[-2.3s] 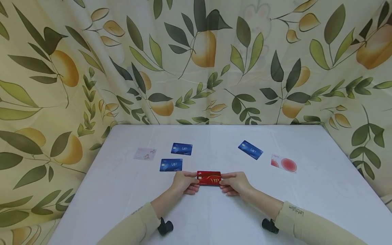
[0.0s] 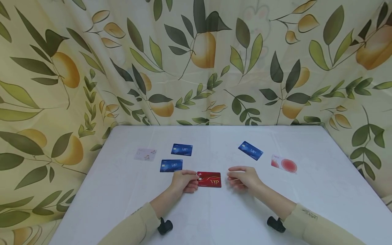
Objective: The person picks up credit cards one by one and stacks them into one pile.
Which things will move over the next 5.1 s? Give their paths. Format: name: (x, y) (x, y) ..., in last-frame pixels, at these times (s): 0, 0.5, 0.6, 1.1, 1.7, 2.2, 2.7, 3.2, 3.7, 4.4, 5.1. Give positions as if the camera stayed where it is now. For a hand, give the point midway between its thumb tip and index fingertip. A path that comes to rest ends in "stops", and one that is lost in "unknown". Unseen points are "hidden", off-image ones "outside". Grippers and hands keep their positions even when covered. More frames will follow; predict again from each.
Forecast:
left hand: (205, 174) (217, 160) (221, 159) (240, 156) (260, 154) (272, 153) (275, 151) (275, 152) (273, 152) (274, 153) (274, 156)
right hand: (236, 170) (260, 159) (265, 158) (284, 157) (306, 159) (310, 159) stops

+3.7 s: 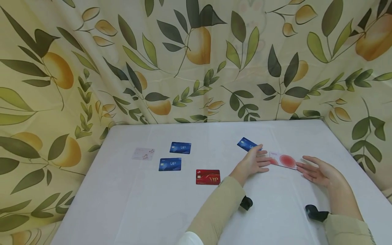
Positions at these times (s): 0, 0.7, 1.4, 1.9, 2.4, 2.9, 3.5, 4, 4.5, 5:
white card with red circles: (283, 161) (283, 160) (283, 161) (282, 161) (278, 159) (272, 157) (262, 157) (251, 158) (237, 160) (223, 164)
left hand: (272, 148) (272, 150) (273, 152) (274, 155) (274, 154) (269, 153) (258, 154) (247, 155) (233, 159) (219, 163)

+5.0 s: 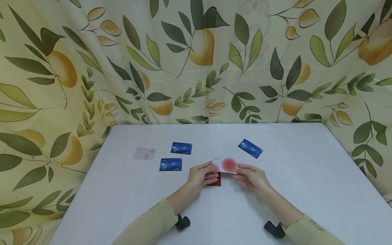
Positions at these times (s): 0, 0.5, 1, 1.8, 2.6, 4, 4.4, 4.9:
white card with red circles: (225, 165) (214, 170) (209, 175) stops
left hand: (220, 164) (211, 170) (207, 175) (205, 177) (205, 178) (203, 173) (205, 159) (227, 143)
right hand: (244, 166) (233, 172) (227, 175) (225, 177) (225, 178) (231, 173) (244, 162) (261, 151)

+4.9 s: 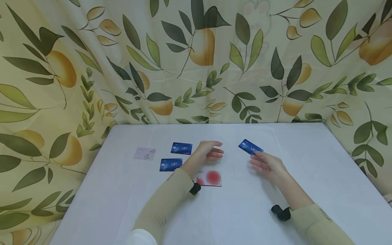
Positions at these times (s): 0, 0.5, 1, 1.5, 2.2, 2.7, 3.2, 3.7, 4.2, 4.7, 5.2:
left hand: (227, 143) (239, 138) (241, 136) (243, 137) (243, 139) (241, 140) (241, 141) (243, 145) (245, 148) stops
right hand: (262, 151) (273, 149) (277, 150) (277, 148) (277, 147) (274, 146) (274, 147) (270, 150) (268, 151) stops

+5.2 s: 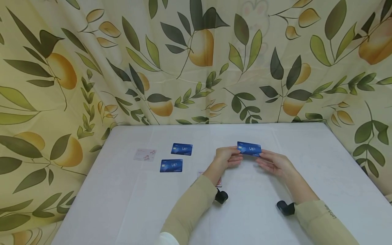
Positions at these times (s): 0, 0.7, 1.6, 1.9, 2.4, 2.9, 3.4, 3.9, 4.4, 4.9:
blue VIP card: (249, 148) (239, 152) (222, 160) (217, 163) (211, 171) (208, 175) stops
left hand: (246, 149) (236, 153) (218, 161) (214, 164) (209, 172) (206, 176) (205, 178) stops
right hand: (265, 151) (259, 155) (242, 162) (237, 165) (231, 172) (228, 177) stops

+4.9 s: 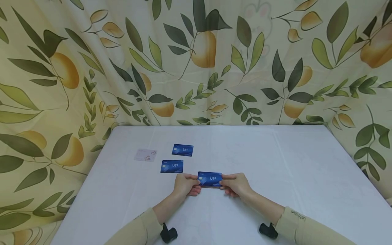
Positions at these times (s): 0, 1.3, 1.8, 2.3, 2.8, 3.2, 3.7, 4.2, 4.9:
left hand: (207, 180) (206, 179) (197, 168) (171, 160) (162, 162) (164, 163) (164, 163) (164, 162) (168, 165)
right hand: (227, 179) (229, 179) (224, 170) (207, 161) (196, 159) stops

